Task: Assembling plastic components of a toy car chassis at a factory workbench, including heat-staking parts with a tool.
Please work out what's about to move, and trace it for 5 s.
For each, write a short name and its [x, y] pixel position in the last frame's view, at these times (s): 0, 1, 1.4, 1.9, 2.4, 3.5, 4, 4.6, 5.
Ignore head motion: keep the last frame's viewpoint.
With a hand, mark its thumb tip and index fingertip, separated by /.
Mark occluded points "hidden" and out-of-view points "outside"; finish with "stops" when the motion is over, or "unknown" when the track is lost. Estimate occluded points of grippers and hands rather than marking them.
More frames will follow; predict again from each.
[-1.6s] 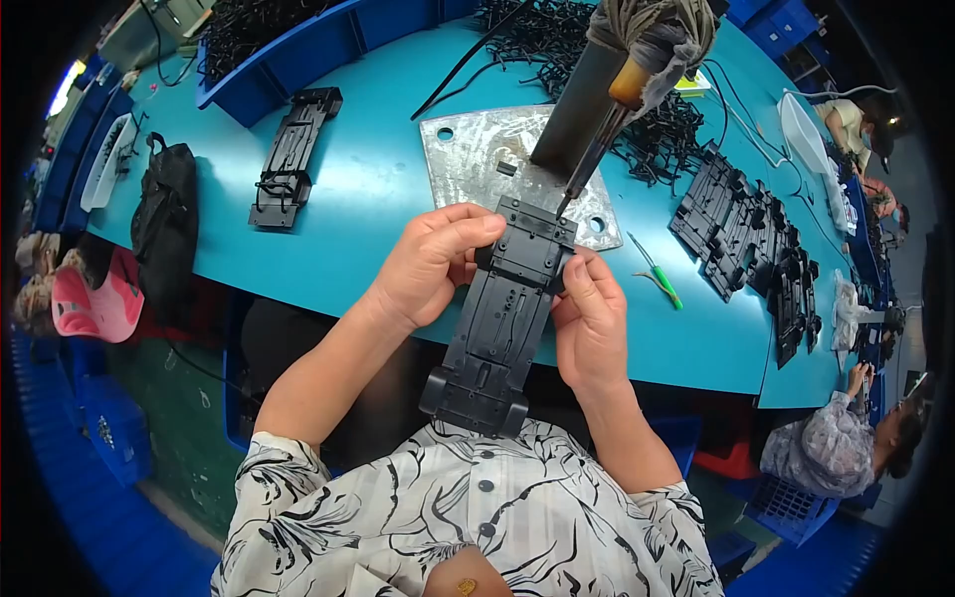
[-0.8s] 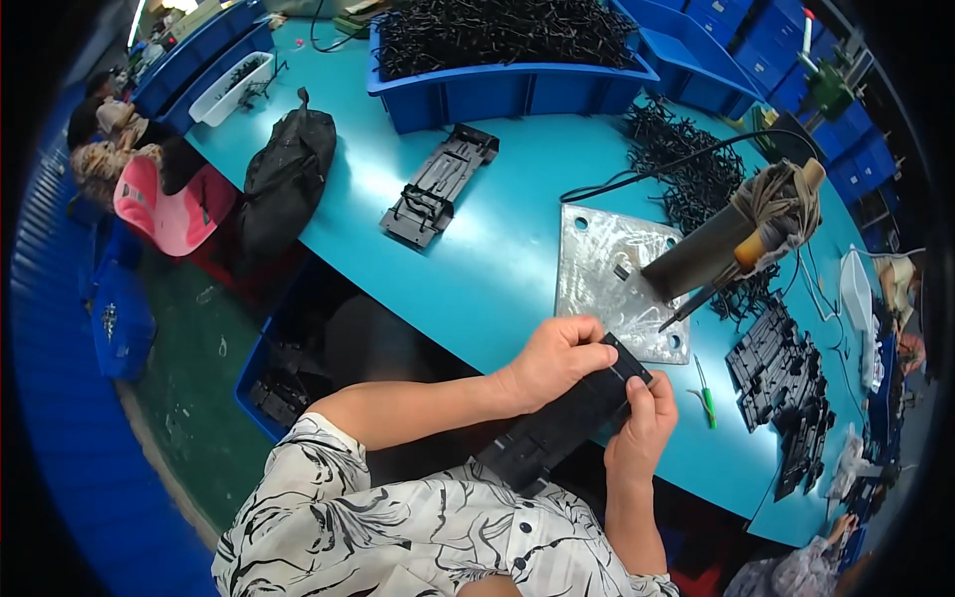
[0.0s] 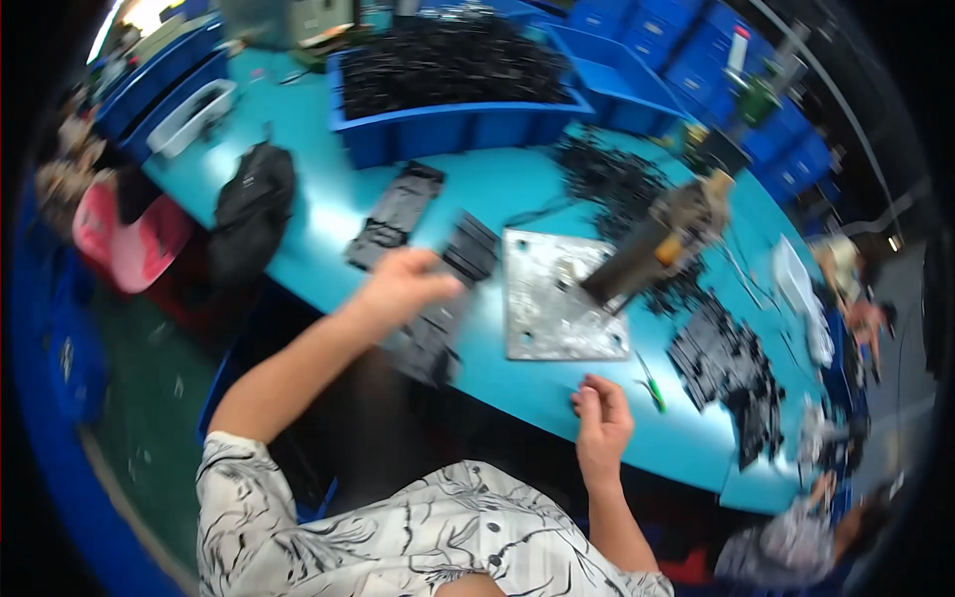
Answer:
black toy car chassis: [445, 298] [409, 215] [416, 219] stops
black toy car chassis: [695, 337] [695, 337] [689, 323] [725, 327] [668, 391] [641, 396] [611, 403] stops
left hand: [454, 290]/[454, 282] [389, 201]/[382, 179] [485, 340]/[492, 330] [590, 452]/[600, 449] [590, 383]/[600, 381] [606, 432]/[613, 409] [584, 432]/[598, 421] [584, 437]/[603, 425] [586, 438]/[603, 430]
right hand: [587, 389]/[584, 379] [639, 359]/[651, 348] [657, 348]/[678, 331] [730, 345]/[734, 342] [746, 377]/[731, 377] [601, 464]/[600, 437] [672, 339]/[681, 325] [683, 292]/[694, 263] [708, 279]/[722, 279]

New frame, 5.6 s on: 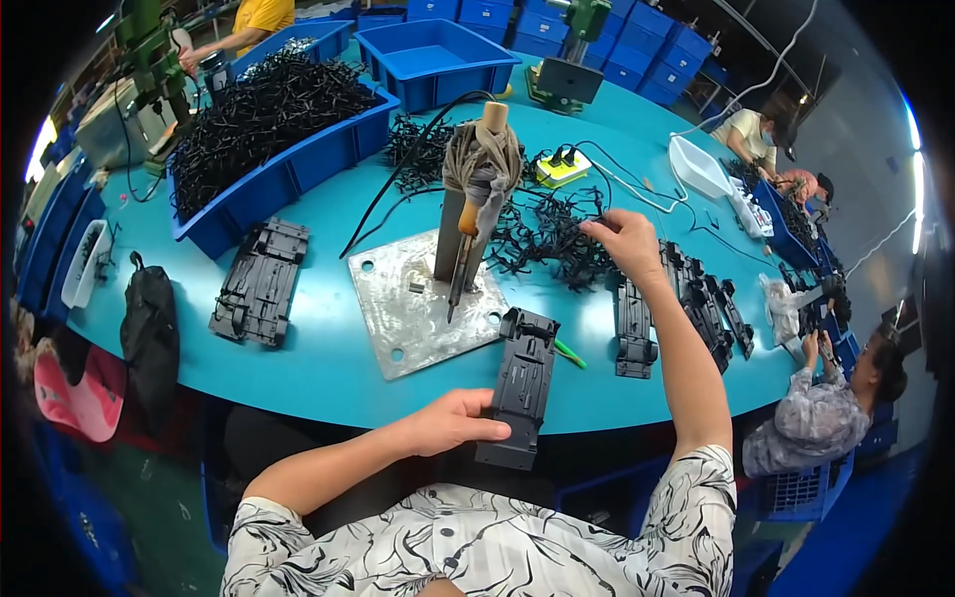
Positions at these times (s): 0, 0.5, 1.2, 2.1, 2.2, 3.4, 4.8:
small thin black plastic part: hidden hidden [589, 238] [575, 343] [572, 345] [519, 414] [518, 435]
left hand: [506, 431]/[526, 413] [507, 433]/[526, 413] [508, 432]/[528, 411] [499, 408]/[506, 396] [499, 407]/[504, 398] [506, 412]/[508, 410] [502, 425]/[503, 426]
right hand: [595, 218]/[605, 219] [612, 224]/[617, 223] [592, 241]/[593, 229] [596, 346]/[593, 336] [595, 347]/[593, 337] [526, 437]/[518, 427] [530, 435]/[531, 441]

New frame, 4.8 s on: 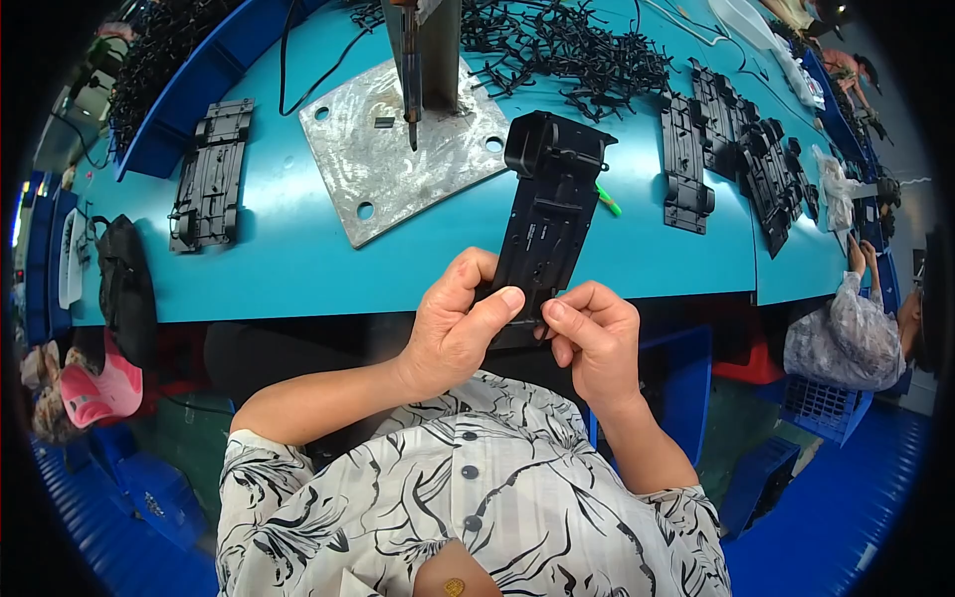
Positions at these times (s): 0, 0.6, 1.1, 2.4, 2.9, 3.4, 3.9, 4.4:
black toy car chassis: [545, 231] [541, 235] [555, 237] [545, 202] [541, 210] [562, 222] [592, 218] [576, 221]
small thin black plastic part: [536, 306] [532, 302] [540, 297] [534, 281] [517, 274] [529, 288] [534, 270] [524, 273]
left hand: [512, 293]/[513, 294] [512, 300]/[516, 299] [516, 299]/[522, 297] [507, 286]/[509, 280] [499, 288]/[503, 278] [503, 301]/[512, 290] [514, 280]/[500, 250] [505, 272]/[490, 288]
right hand: [553, 304]/[555, 313] [549, 299]/[554, 309] [554, 295]/[557, 287] [550, 292]/[563, 284] [524, 284]/[535, 289] [539, 292]/[549, 256] [561, 263]/[574, 238] [545, 266]/[557, 239]

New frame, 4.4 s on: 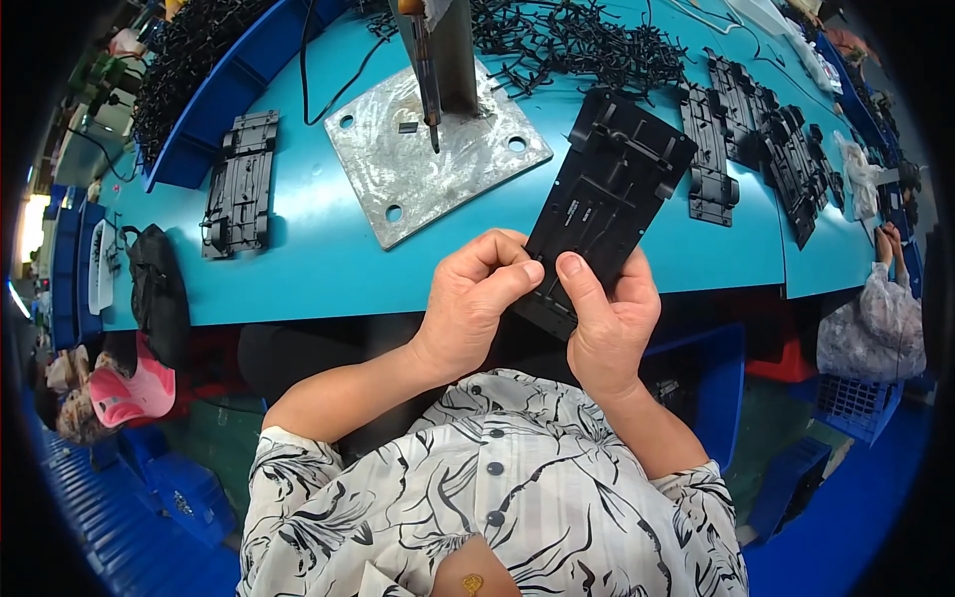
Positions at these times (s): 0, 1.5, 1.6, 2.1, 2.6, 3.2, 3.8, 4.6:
black toy car chassis: [600, 216] [582, 228] [585, 226] [585, 230] [600, 216] [578, 221] [561, 218] [516, 170]
small thin black plastic part: [551, 270] [554, 278] [557, 276] [564, 278] [581, 261] hidden hidden hidden
left hand: [533, 270]/[518, 285] [535, 271]/[540, 260] [536, 268]/[542, 256] [541, 263]/[540, 243] [548, 306]/[562, 256] [518, 277]/[539, 243] [463, 232]/[513, 234] [420, 198]/[460, 201]
right hand: [572, 263]/[583, 235] [575, 285]/[572, 259] [583, 287]/[575, 260] [606, 272]/[582, 265] [612, 258]/[593, 250] [598, 243]/[594, 233] [570, 234]/[557, 229] [521, 195]/[495, 195]

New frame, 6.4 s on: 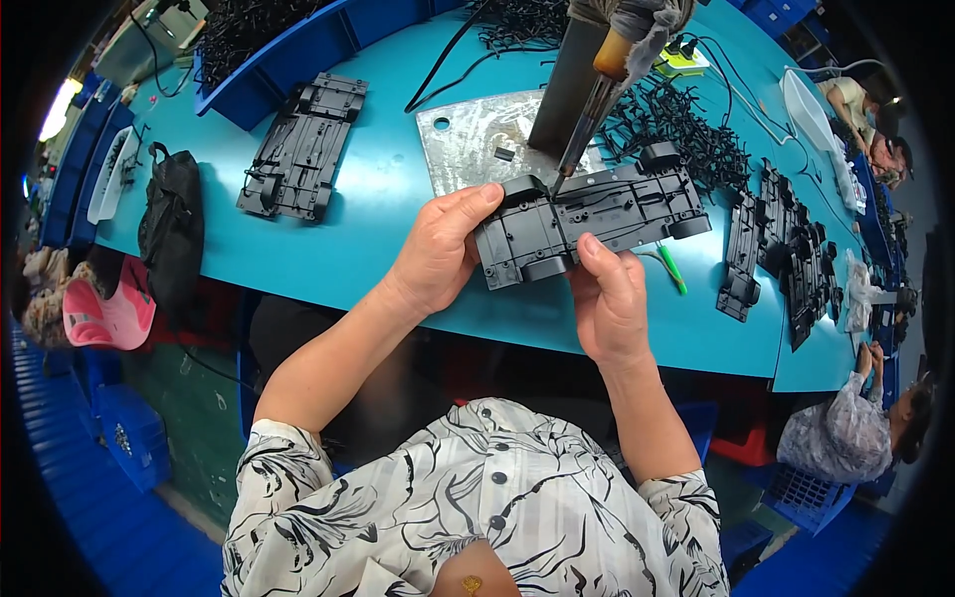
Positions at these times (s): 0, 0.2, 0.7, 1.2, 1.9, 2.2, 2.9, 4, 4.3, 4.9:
black toy car chassis: [591, 218] [591, 217] [587, 218] [586, 218] [586, 218] [581, 220] [567, 202] stops
right hand: [588, 242]/[562, 229] [588, 240]/[563, 228] [585, 242]/[561, 229] [585, 242]/[563, 222] [581, 243]/[562, 220] [581, 244]/[566, 228] [574, 223]/[558, 220] [573, 221]/[554, 216] stops

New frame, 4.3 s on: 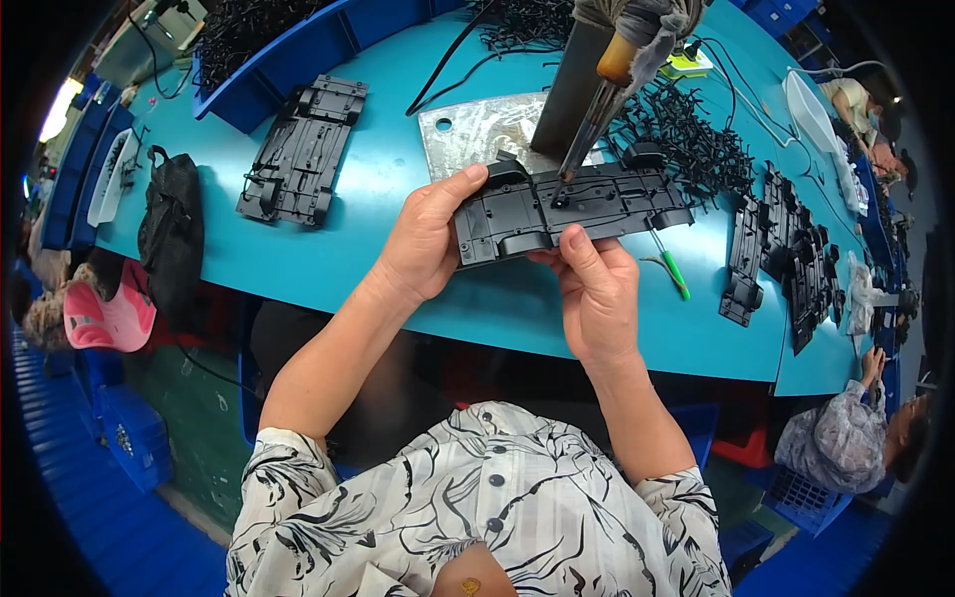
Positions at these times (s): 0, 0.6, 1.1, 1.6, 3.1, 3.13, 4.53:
black toy car chassis: [571, 206] [572, 206] [571, 208] [571, 196] [570, 186] stops
right hand: [578, 227]/[558, 218] [578, 225]/[558, 216] [585, 227]/[556, 234] [582, 214]/[557, 224] [583, 200]/[551, 210] stops

